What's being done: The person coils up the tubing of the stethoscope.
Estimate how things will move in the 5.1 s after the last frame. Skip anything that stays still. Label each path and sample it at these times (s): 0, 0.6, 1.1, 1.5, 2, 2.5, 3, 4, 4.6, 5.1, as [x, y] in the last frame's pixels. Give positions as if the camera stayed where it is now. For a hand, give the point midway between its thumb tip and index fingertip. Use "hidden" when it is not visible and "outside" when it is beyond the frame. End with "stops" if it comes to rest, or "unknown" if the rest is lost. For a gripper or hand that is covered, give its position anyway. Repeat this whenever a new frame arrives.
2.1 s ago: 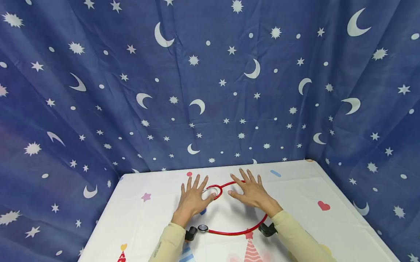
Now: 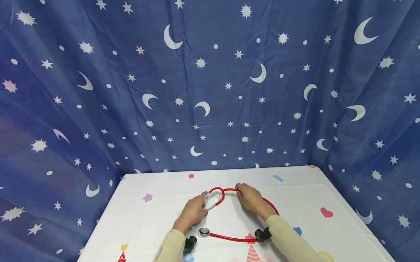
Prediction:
red stethoscope: [223, 191] [225, 190] [226, 191] [227, 192] [228, 190] [243, 195] [248, 200] [243, 200] [235, 195] [225, 186]
left hand: [206, 200] [208, 200] [207, 201] [207, 201] [208, 199] [221, 203] [229, 211] [228, 208] [220, 200] [212, 195]
right hand: [236, 191] [239, 189] [243, 190] [251, 190] [257, 184] [259, 170] [241, 179] [233, 196] [230, 200] [228, 204]

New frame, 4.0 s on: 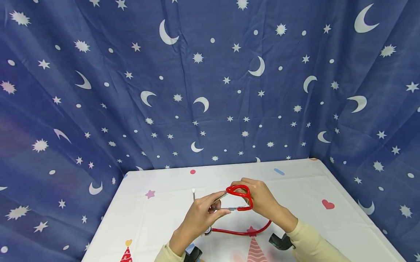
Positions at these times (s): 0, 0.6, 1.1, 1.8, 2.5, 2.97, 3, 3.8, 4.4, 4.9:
red stethoscope: [243, 195] [234, 190] [224, 182] [211, 175] [223, 189] [242, 204] [242, 205] [237, 193] [232, 187] [218, 177]
left hand: [228, 203] [220, 196] [212, 190] [199, 183] [210, 195] [227, 212] [228, 213] [224, 201] [220, 196] [209, 188]
right hand: [233, 191] [230, 195] [228, 199] [232, 206] [236, 194] [235, 185] [235, 184] [230, 185] [227, 191] [227, 198]

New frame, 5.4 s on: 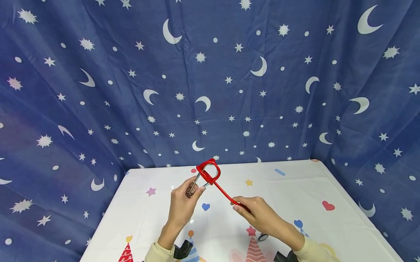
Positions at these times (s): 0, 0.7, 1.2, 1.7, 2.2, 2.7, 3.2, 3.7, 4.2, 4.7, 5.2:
red stethoscope: [209, 172] [200, 171] [209, 176] [212, 176] [223, 182] [235, 196] [240, 202] [224, 188] [216, 177] [218, 177] [220, 181]
left hand: [202, 183] [193, 182] [200, 184] [203, 185] [213, 188] [224, 201] [228, 207] [216, 195] [210, 186] [211, 187] [212, 190]
right hand: [231, 207] [235, 224] [238, 229] [237, 226] [240, 205] [241, 181] [236, 182] [230, 193] [228, 199] [230, 203] [230, 209]

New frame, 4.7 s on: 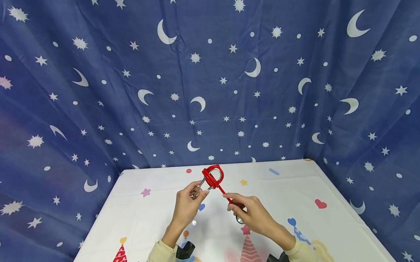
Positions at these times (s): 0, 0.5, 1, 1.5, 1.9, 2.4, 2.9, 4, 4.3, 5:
red stethoscope: [213, 177] [215, 181] [222, 184] [216, 175] [222, 179] [229, 186] [231, 184] [222, 189] [222, 195] [224, 203]
left hand: [206, 186] [207, 189] [213, 189] [208, 184] [212, 186] [218, 191] [220, 192] [214, 197] [214, 201] [214, 209]
right hand: [225, 203] [225, 208] [227, 205] [226, 199] [231, 198] [235, 193] [235, 190] [235, 182] stops

